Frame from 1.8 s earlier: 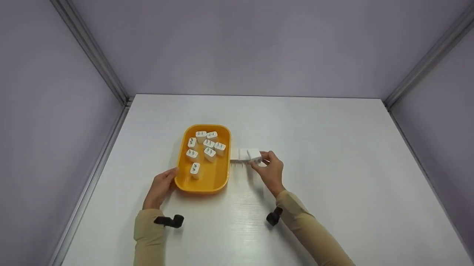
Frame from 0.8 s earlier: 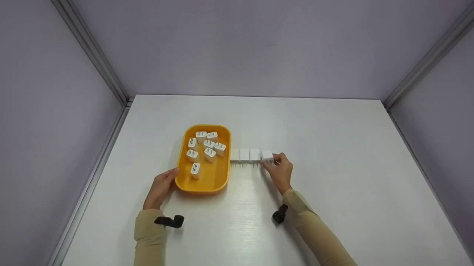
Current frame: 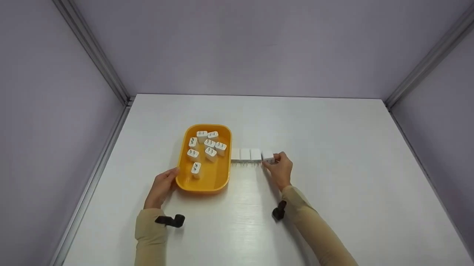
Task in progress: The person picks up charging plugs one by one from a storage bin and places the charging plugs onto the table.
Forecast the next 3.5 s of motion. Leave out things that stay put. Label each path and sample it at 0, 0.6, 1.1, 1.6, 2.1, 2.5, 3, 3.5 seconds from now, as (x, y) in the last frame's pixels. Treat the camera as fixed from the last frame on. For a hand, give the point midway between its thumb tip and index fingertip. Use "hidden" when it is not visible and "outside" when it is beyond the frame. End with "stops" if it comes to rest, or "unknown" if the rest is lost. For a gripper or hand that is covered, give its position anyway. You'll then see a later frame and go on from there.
right hand: (268, 159) (266, 157) (267, 156) (267, 155) (261, 153) (253, 154) (243, 155) (229, 158)

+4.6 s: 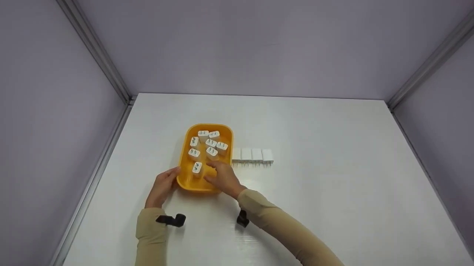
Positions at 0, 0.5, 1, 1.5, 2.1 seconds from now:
right hand: (206, 169) (199, 167) stops

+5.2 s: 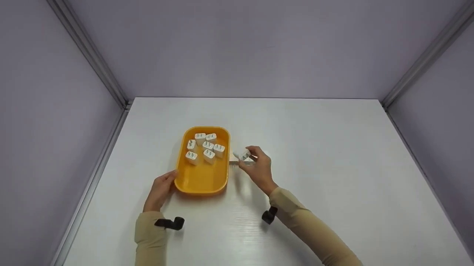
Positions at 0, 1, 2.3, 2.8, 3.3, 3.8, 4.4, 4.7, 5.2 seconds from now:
white charging plug: (241, 154) (262, 157) (276, 155) stops
right hand: (243, 153) (262, 157) (275, 158) (276, 156) (275, 158) (275, 156) (269, 150) (258, 148) (243, 146)

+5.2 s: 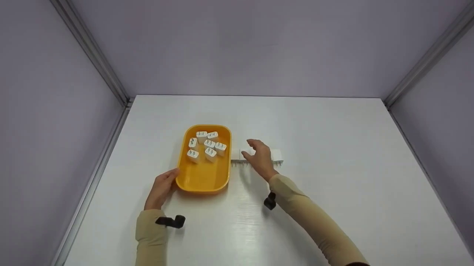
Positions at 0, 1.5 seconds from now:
right hand: (245, 145) (220, 146)

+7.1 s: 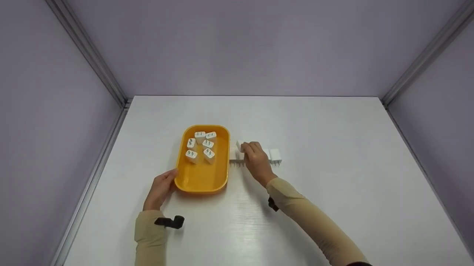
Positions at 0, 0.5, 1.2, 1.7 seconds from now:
white charging plug: (240, 147) (260, 147) (278, 145) (285, 148)
right hand: (245, 147) (265, 148) (281, 148) (288, 152)

